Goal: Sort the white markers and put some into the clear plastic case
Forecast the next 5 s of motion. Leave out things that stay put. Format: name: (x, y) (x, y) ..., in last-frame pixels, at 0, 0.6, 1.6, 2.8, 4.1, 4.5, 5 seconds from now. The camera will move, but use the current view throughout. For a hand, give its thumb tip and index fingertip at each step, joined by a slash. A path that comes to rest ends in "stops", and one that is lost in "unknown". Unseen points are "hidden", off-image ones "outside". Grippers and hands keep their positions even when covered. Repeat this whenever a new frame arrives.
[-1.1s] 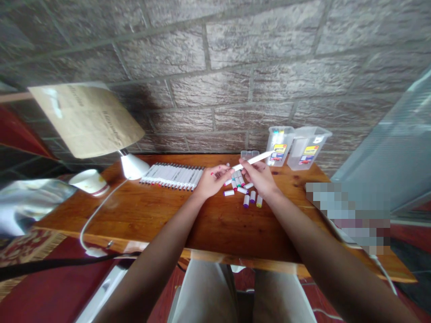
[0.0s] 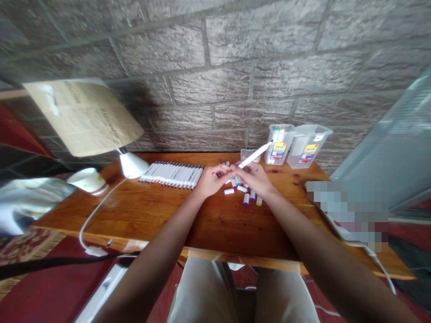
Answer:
white marker: (255, 155) (246, 149) (225, 168) hidden (229, 166) (222, 172) (221, 174)
white marker cap with green end: (241, 166) hidden (237, 177) hidden (240, 175) (224, 188) (223, 192)
left hand: (235, 175)/(235, 175) (237, 175)/(232, 177) (228, 163)/(225, 173) (226, 160)/(229, 170) (227, 161)/(230, 161) (223, 157)/(224, 164) (224, 158)/(228, 164)
right hand: (231, 167)/(232, 170) (234, 164)/(239, 177) (224, 176)/(223, 177) unknown

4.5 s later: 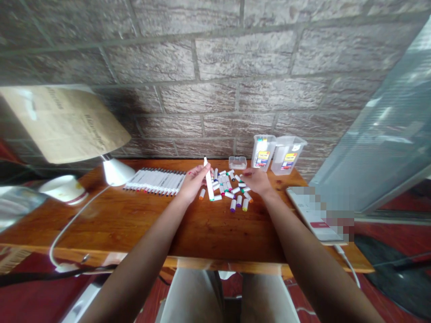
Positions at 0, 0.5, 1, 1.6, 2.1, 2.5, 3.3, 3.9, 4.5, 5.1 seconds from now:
white marker: (209, 179) (208, 182) (205, 178) (207, 189) (206, 191) (208, 191) (212, 185) (216, 181) stops
white marker cap with green end: (211, 196) (210, 199) (200, 195) (199, 198) (199, 200) (200, 201) (202, 197) hidden hidden hidden
white marker cap with green end: hidden hidden (238, 171) (232, 167) (228, 168) (223, 176) (228, 168) stops
left hand: (210, 165)/(211, 172) (211, 166)/(215, 172) (211, 165)/(216, 169) (222, 176)/(222, 182) (223, 178)/(221, 183) (225, 182)/(224, 186) (225, 181)/(223, 183) (225, 183)/(220, 175) (223, 177)/(222, 179) (223, 179)/(220, 178)
right hand: (241, 177)/(240, 175) (237, 181)/(238, 177) (237, 175)/(238, 171) (235, 167)/(236, 161) (232, 166)/(232, 161) (226, 172)/(224, 166) (222, 176)/(220, 170) (221, 179)/(221, 169) (222, 175)/(223, 174) (230, 162)/(224, 169)

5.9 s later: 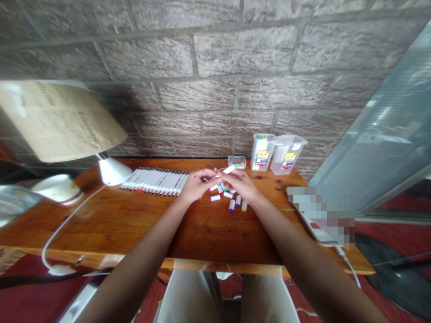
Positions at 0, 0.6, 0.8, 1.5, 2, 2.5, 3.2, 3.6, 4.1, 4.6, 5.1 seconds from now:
white marker: (220, 176) (227, 168) (228, 169) (231, 165) (231, 167) (231, 167) (241, 172) (256, 173) (250, 176) (245, 174) (245, 171)
white marker cap with green end: hidden hidden hidden (216, 177) (213, 176) (213, 175) (225, 183) (237, 182) (235, 186) (232, 186) (231, 183)
white marker cap with green end: (231, 168) (237, 158) (238, 162) (247, 154) (249, 159) (250, 159) (257, 159) (275, 162) (267, 164) (259, 161) (259, 160)
left hand: (223, 182)/(219, 179) (222, 180)/(221, 181) (222, 180)/(220, 180) (223, 181)/(220, 177) (222, 180)/(218, 175) (222, 179)/(218, 174) (228, 190)/(227, 186) (222, 180)/(221, 183) stops
right hand: (218, 173)/(218, 177) (223, 171)/(222, 168) (223, 171)/(221, 169) (255, 150)/(233, 156) (256, 150)/(234, 159) (257, 150)/(234, 162) (267, 150)/(250, 170) (283, 153)/(267, 172) (276, 153)/(263, 173) (271, 151)/(255, 171) (270, 150)/(254, 166)

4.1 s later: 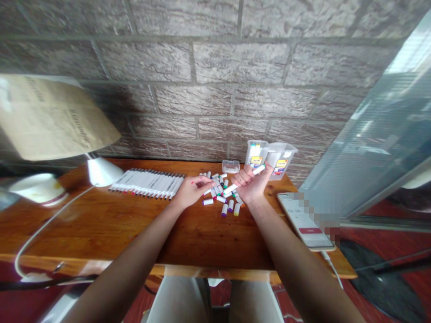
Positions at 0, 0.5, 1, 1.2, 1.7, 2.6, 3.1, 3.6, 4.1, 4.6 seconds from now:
white marker cap with green end: (260, 169) (253, 165) (253, 164) (253, 163) (261, 167) (251, 165) (253, 164) (253, 165) (249, 166) (251, 168)
right hand: (269, 158)/(256, 177) (265, 155)/(249, 175) (263, 155)/(247, 170) (267, 156)/(248, 171) (270, 156)/(254, 177) (266, 154)/(246, 170) (265, 156)/(250, 174) (261, 156)/(251, 172) (256, 159)/(247, 171) (254, 157)/(245, 173)

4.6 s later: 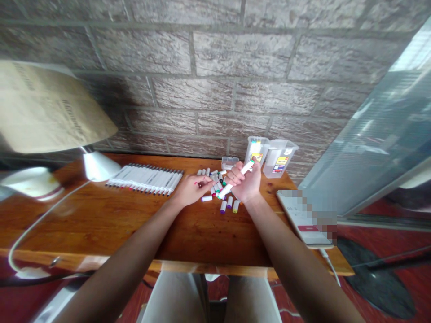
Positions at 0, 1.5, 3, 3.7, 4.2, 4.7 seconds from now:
white marker: (236, 179) (237, 182) (211, 176) stops
white marker cap with green end: (223, 193) (224, 194) (200, 181) stops
white marker cap with green end: (250, 165) (252, 168) (222, 170) (221, 170) (221, 171) (226, 165)
right hand: (254, 154)/(244, 170) (258, 153)/(249, 173) (221, 162)/(217, 172) (221, 163)/(217, 168) (222, 161)/(223, 172) (219, 166)/(218, 165)

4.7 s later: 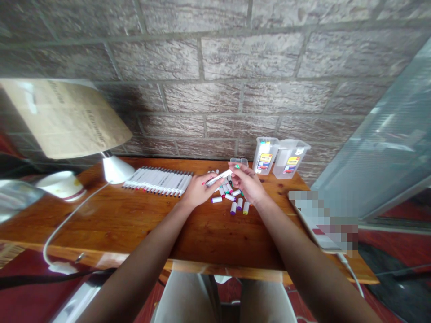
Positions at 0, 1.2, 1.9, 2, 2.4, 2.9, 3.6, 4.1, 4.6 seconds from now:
white marker: (221, 177) (225, 177) (233, 177) (235, 177) (249, 183) (249, 182) (236, 177) (234, 175) (236, 171)
white marker cap with green end: (209, 183) (212, 185) (218, 187) (218, 188) (234, 193) (234, 192) (225, 183) (218, 181) (219, 178)
white marker cap with green end: (235, 168) (237, 170) (248, 166) (250, 167) (265, 170) (266, 170) (245, 171) (251, 168) (252, 164)
left hand: (222, 183)/(222, 183) (222, 183)/(223, 182) (226, 188)/(222, 195) (228, 190)/(223, 196) (225, 186)/(223, 194) (224, 184)/(219, 195) (225, 186)/(222, 192) (221, 182)/(218, 182) (221, 181)/(220, 181)
right hand: (229, 169)/(228, 167) (223, 174)/(225, 178) (264, 156)/(237, 170) (263, 156)/(240, 170) (268, 160)/(260, 172) (268, 160)/(261, 175) (246, 155)/(239, 168) (230, 166)/(235, 178) unknown

